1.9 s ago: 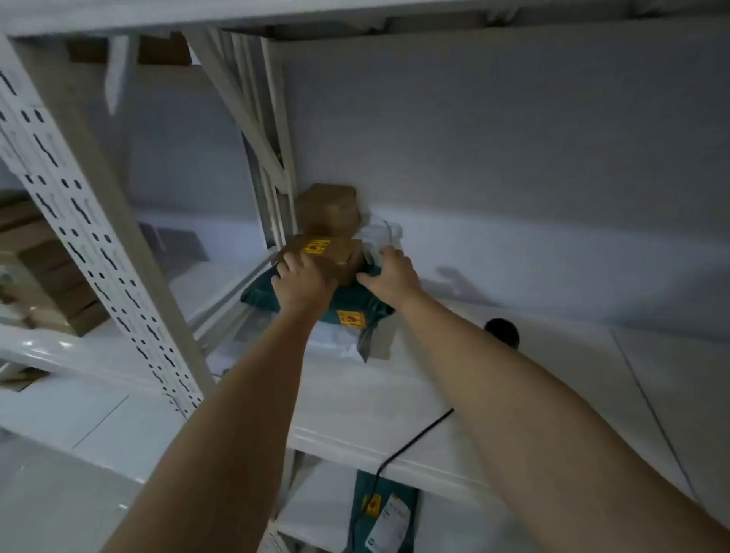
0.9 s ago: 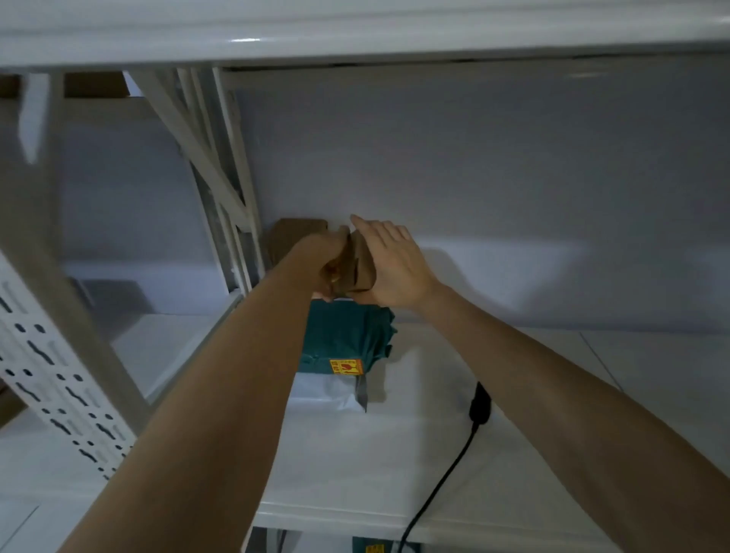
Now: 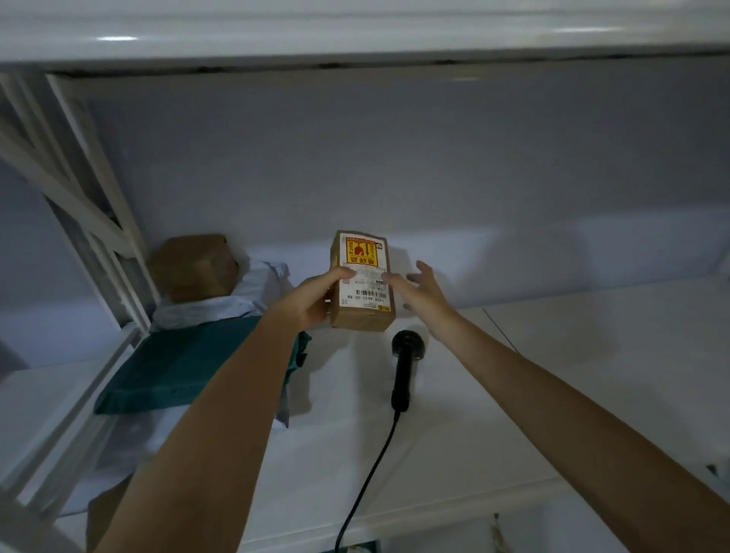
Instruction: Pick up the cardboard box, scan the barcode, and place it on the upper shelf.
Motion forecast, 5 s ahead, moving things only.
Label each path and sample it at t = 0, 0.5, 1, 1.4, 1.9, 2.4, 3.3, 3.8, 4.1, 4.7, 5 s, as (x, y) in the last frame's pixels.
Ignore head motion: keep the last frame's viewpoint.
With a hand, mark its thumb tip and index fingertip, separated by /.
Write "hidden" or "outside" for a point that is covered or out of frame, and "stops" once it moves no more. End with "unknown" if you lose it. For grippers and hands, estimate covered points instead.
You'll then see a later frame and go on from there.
flat cardboard box with yellow fragile sticker: (362, 280) (367, 304) (377, 315) (372, 279) (356, 286) (346, 273) (354, 276) (341, 271) (329, 276) (308, 314) (268, 340)
black corded barcode scanner: (405, 366) (405, 366) (405, 366) (405, 366) (405, 365) (398, 293) (395, 289) (412, 318) (409, 374) (396, 372) (396, 372)
left hand: (357, 278)/(358, 282) (355, 289)/(316, 254) (373, 313)/(364, 292) (370, 289)/(356, 284) (357, 304)/(337, 295) (352, 286)/(328, 278) (363, 291)/(340, 280) (350, 284)/(325, 276) (338, 288)/(326, 284) (301, 312)/(284, 324) (251, 361)/(246, 342)
right hand: (378, 274)/(407, 263) (380, 313)/(380, 294) (391, 302)/(408, 266) (384, 299)/(384, 289) (388, 356)/(400, 363) (384, 295)/(384, 293) (375, 289)/(377, 294) (396, 309)/(403, 308) (392, 365)/(397, 370) (344, 355)/(357, 288) (263, 389)/(286, 310)

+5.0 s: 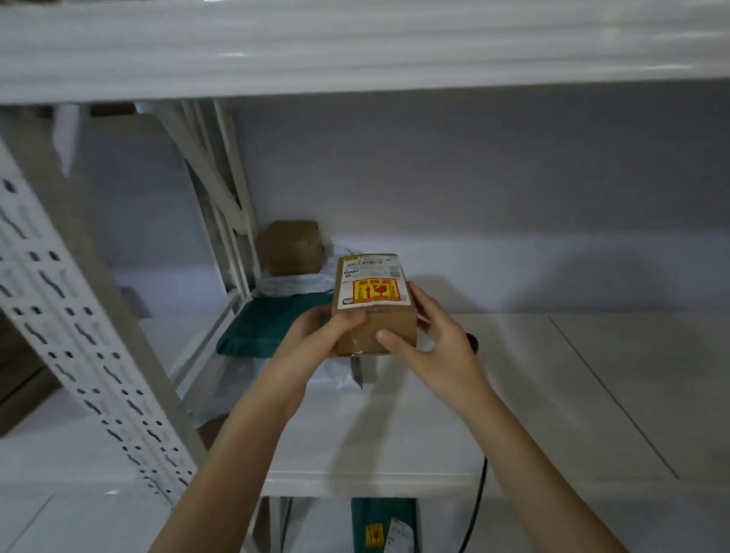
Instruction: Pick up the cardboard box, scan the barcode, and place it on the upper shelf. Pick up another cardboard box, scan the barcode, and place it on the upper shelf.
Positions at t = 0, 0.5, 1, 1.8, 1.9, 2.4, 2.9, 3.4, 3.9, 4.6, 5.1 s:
flat cardboard box with yellow fragile sticker: (373, 302) outside outside outside outside outside hidden hidden hidden hidden hidden
cube-shaped cardboard box with white label: (291, 247) (291, 247) (291, 247) (291, 247) (291, 247) (291, 247) (291, 247) (293, 245) (320, 243) (381, 261) (434, 296)

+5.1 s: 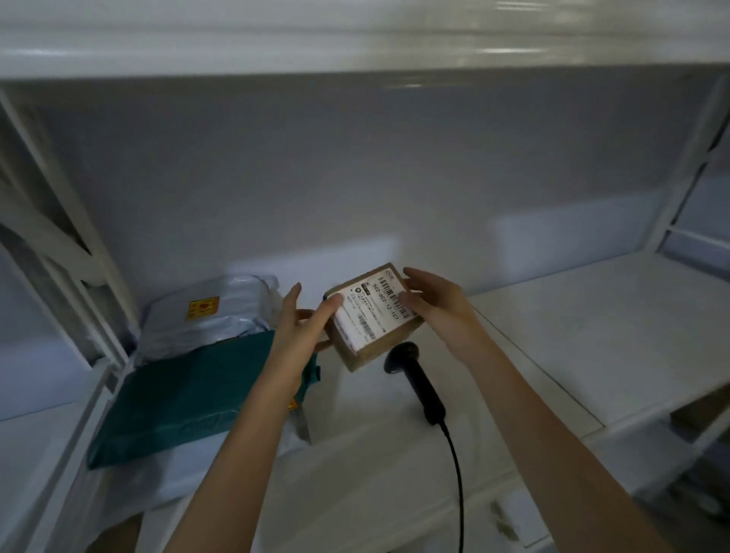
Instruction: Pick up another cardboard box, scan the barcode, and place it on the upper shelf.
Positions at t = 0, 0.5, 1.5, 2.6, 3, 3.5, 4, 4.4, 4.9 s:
cube-shaped cardboard box with white label: (372, 316) (426, 326) (387, 312) (393, 314) (392, 316) (393, 316) (377, 343) (381, 361) (384, 376)
black corded barcode scanner: (416, 380) (416, 380) (450, 352) (470, 334) (476, 336) (485, 329) (431, 374) (433, 385) (428, 379)
left hand: (337, 296)/(305, 284) (406, 346)/(402, 352) (381, 333)/(372, 336) (392, 337)/(380, 337) (393, 338)/(375, 338) (393, 338)/(376, 340) (375, 364)/(367, 367) (375, 379)/(364, 384) (348, 402)/(341, 394)
right hand: (400, 292)/(401, 269) (429, 282)/(420, 252) (437, 353)/(440, 353) (453, 340)/(467, 351) (459, 341)/(473, 355) (467, 329)/(475, 339) (415, 367)/(419, 374) (418, 375)/(426, 389) (428, 440)/(426, 319)

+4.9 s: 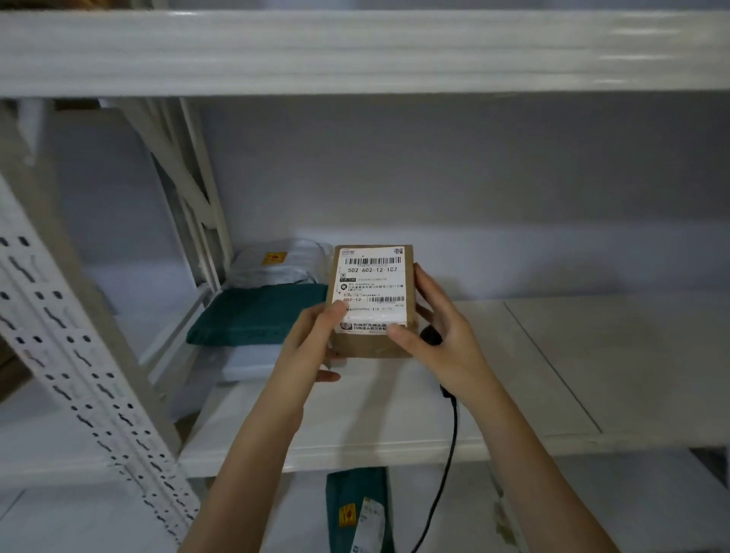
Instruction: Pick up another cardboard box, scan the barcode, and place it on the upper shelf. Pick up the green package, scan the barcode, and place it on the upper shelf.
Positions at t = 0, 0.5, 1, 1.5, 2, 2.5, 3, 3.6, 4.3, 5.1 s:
cube-shaped cardboard box with white label: (372, 300) (203, 134) outside outside outside stops
green plastic mailer package: (260, 315) (260, 315) (260, 315) (260, 315) (260, 315) (260, 315) (270, 312) (280, 299) (332, 276) (369, 263)
left hand: (338, 300)/(340, 303) outside/(30, 114) outside outside outside (238, 326)/(237, 326) (270, 343)/(265, 309) (262, 328)/(264, 297) (319, 281)/(316, 279) (357, 311)/(355, 302)
right hand: (380, 330)/(407, 265) (55, 137)/outside outside outside outside (321, 286)/(326, 281) (298, 347)/(291, 304) (309, 318)/(300, 285) (350, 292)/(352, 283) (426, 358)/(435, 366)

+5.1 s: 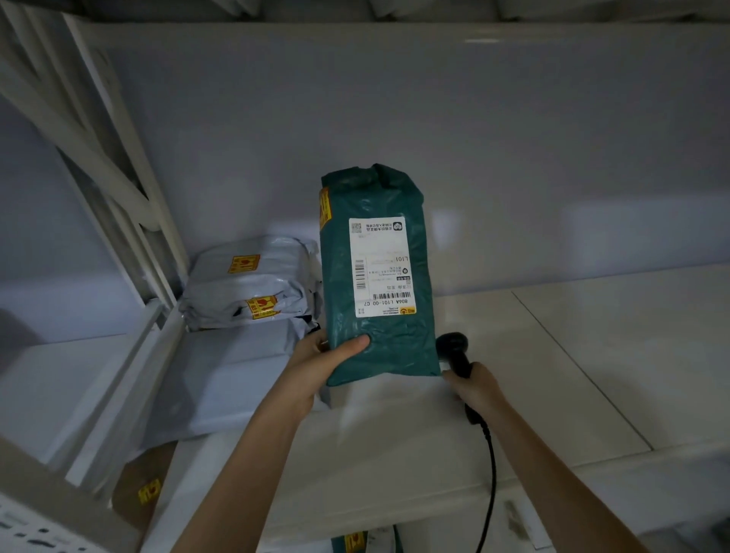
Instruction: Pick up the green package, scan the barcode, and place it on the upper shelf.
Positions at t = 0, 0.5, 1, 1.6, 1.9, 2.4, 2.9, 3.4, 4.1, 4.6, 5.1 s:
green plastic mailer package: (376, 274) (367, 266) (358, 266) (358, 273) (350, 306) (349, 358) (369, 424) hidden hidden outside outside
black corded barcode scanner: (460, 371) (473, 341) (433, 350) (454, 347) (446, 372) (441, 386) stops
left hand: (367, 341)/(361, 325) (367, 333)/(355, 318) (365, 334)/(351, 321) (360, 341)/(344, 323) (339, 354)/(325, 338) (319, 398)/(306, 372) (291, 507)/(300, 442) unknown
right hand: (445, 376)/(455, 384) (445, 335)/(454, 353) (407, 341)/(419, 363) (431, 331)/(440, 342) (431, 353)/(438, 364) (433, 363)/(452, 361) outside/(454, 386) unknown

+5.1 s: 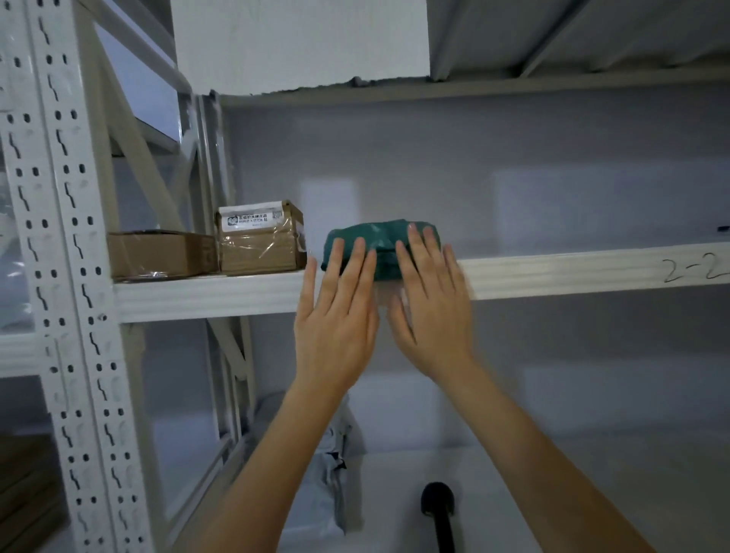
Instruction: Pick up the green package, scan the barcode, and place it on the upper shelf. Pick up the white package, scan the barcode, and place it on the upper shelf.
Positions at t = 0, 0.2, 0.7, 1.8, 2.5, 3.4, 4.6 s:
white plastic mailer package: (274, 420) (274, 420) (274, 420) (279, 395) (305, 397) (336, 401) (333, 396)
black corded barcode scanner: (440, 514) (440, 514) (440, 514) (440, 514) (440, 514) (440, 514) (391, 462)
left hand: (365, 290)/(363, 249) (321, 408)/(327, 374) (260, 468)/(253, 446) (287, 422)/(262, 391) (310, 450)/(316, 391) (348, 453)/(347, 435) (351, 439)/(344, 431)
right hand: (397, 285)/(402, 239) (380, 392)/(371, 361) (327, 440)/(346, 425) (324, 437)/(334, 382) (339, 433)/(349, 383) (374, 427)/(380, 419) (376, 465)/(383, 469)

